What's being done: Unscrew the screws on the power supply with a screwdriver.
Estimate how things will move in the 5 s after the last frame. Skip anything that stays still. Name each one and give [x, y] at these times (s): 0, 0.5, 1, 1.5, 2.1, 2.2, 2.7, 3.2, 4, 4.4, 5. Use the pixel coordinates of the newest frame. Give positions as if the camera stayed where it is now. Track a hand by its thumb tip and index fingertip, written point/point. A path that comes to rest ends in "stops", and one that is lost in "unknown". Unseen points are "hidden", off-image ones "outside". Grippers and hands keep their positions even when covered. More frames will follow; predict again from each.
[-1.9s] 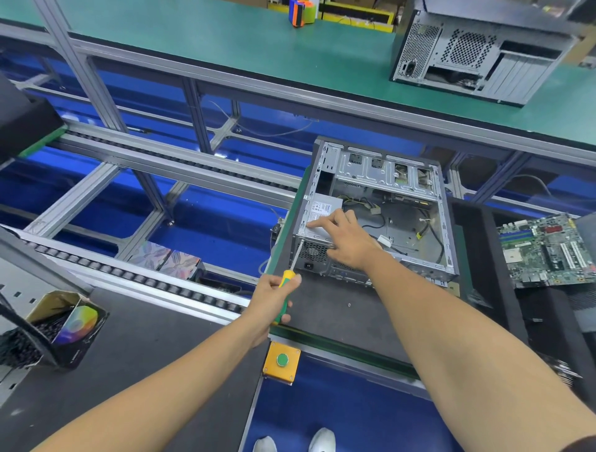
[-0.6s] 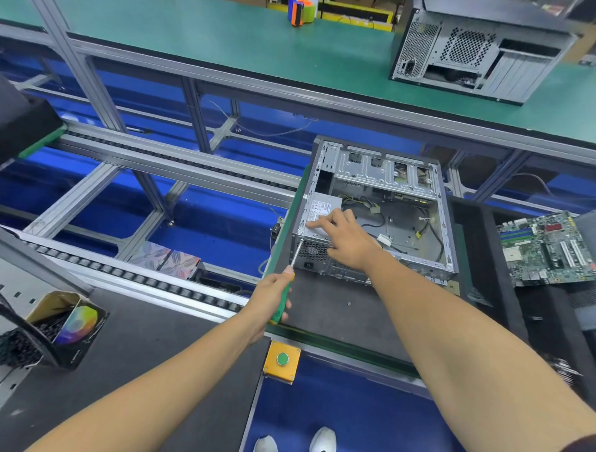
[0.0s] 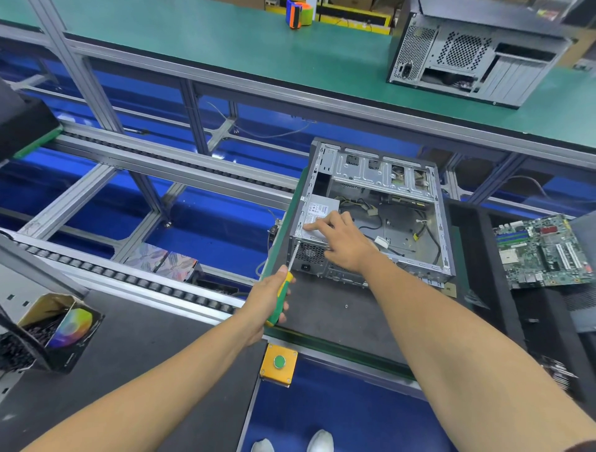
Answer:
green and yellow screwdriver: [288, 278] [287, 280] [286, 279] [284, 278] [287, 279] [287, 279] [287, 280] [289, 280] [287, 286] [287, 308] [278, 301]
left hand: [286, 267]/[293, 284] [282, 270]/[299, 286] [290, 270]/[292, 287] [293, 270]/[284, 285] [282, 268]/[296, 285] [282, 267]/[296, 285] [282, 268]/[294, 285] [284, 268]/[296, 286] [284, 276]/[288, 294] [287, 301]/[285, 318] [278, 295]/[281, 310]
right hand: [332, 250]/[308, 225] [332, 250]/[308, 225] [332, 249]/[308, 225] [332, 250]/[308, 225] [318, 257]/[315, 247] [308, 269]/[305, 266] [310, 245]/[291, 245] [307, 246]/[294, 246] [306, 255]/[299, 253] [336, 289]/[338, 295] [333, 292]/[338, 288]

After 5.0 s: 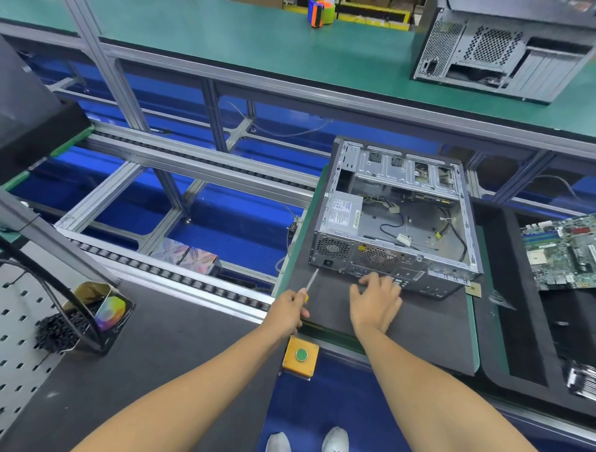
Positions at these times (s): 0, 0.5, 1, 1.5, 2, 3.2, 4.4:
left hand: [302, 288]/[304, 303] [303, 283]/[306, 287] [303, 281]/[305, 284] [309, 284]/[308, 290] [310, 284]/[307, 292] stops
right hand: [356, 287]/[361, 283] [336, 244]/[334, 220] [341, 239]/[335, 216] [341, 240]/[336, 221] stops

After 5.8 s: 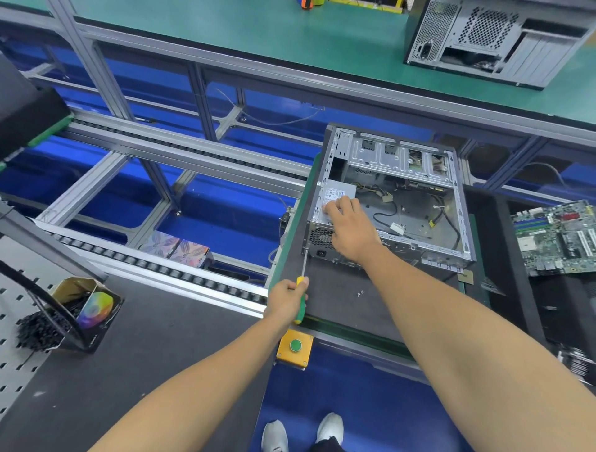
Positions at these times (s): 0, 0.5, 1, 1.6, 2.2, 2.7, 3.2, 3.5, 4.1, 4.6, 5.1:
left hand: [305, 277]/[301, 294] [305, 281]/[290, 287] [302, 275]/[291, 285] [305, 278]/[289, 285] [306, 278]/[290, 283] [290, 270]/[299, 289] [291, 272]/[298, 291] [306, 277]/[290, 285] [307, 277]/[295, 285] [296, 273]/[305, 288] [304, 280]/[304, 296]

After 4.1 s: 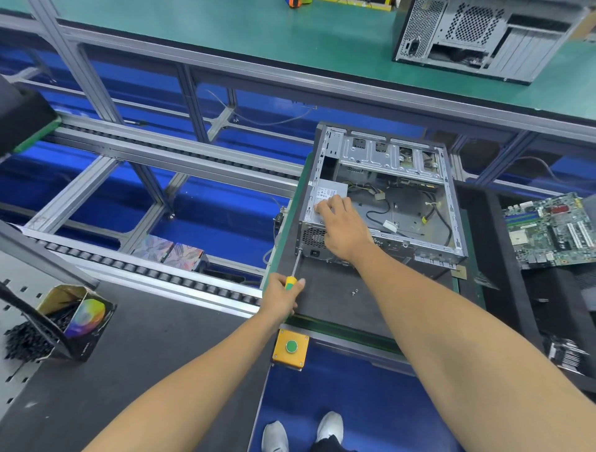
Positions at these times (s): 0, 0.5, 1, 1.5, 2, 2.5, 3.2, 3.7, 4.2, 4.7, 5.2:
green and yellow screwdriver: [291, 281] [292, 279] [298, 284] [303, 300] [314, 309] [303, 303] [318, 282] [320, 283] [322, 281] [323, 286] [325, 289]
left hand: [301, 277]/[290, 285] [290, 274]/[299, 289] [298, 280]/[299, 297] [309, 294]/[295, 300] [321, 306]/[305, 307] [308, 299]/[295, 305] [316, 283]/[308, 292] [318, 282]/[310, 292] [321, 282]/[316, 290] [324, 285]/[316, 292] [328, 280]/[325, 290]
right hand: [336, 235]/[322, 213] [336, 233]/[321, 214] [335, 233]/[321, 213] [335, 276]/[318, 253] [339, 312]/[336, 283] [351, 302]/[353, 278] [340, 235]/[331, 203] [344, 230]/[332, 201] stops

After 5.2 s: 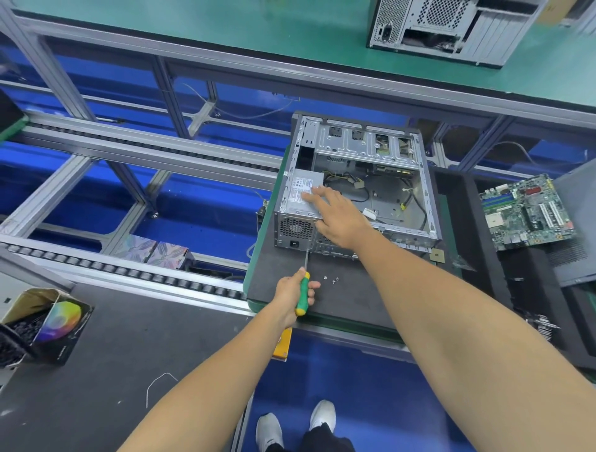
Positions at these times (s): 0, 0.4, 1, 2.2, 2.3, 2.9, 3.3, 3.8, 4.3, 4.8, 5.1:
left hand: [307, 270]/[305, 280] [309, 276]/[297, 283] [297, 270]/[310, 288] [295, 270]/[299, 286] [290, 270]/[302, 288] [293, 271]/[298, 288] [304, 275]/[287, 280] [292, 266]/[291, 279] [292, 269]/[297, 286] [303, 275]/[291, 283] [290, 268]/[292, 280]

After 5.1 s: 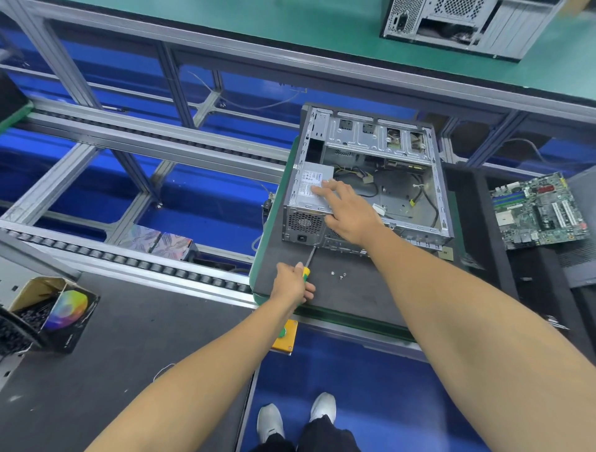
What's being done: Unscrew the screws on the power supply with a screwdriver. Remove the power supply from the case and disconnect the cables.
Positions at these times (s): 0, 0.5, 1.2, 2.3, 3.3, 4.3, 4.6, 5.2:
green and yellow screwdriver: [305, 272] [305, 272] [307, 273] [303, 287] [289, 282] [308, 255] stops
left hand: [297, 263]/[299, 274] [300, 263]/[302, 276] [299, 261]/[299, 270] [305, 285]/[308, 284] [297, 281]/[289, 280] [303, 232]/[287, 206] [295, 224]/[299, 187] [331, 172]/[334, 153]
right hand: [330, 216]/[317, 187] [329, 215]/[317, 187] [329, 215]/[317, 187] [345, 284]/[324, 266] [331, 272]/[325, 253] [330, 222]/[327, 185] [329, 222]/[334, 176] [334, 222]/[341, 199]

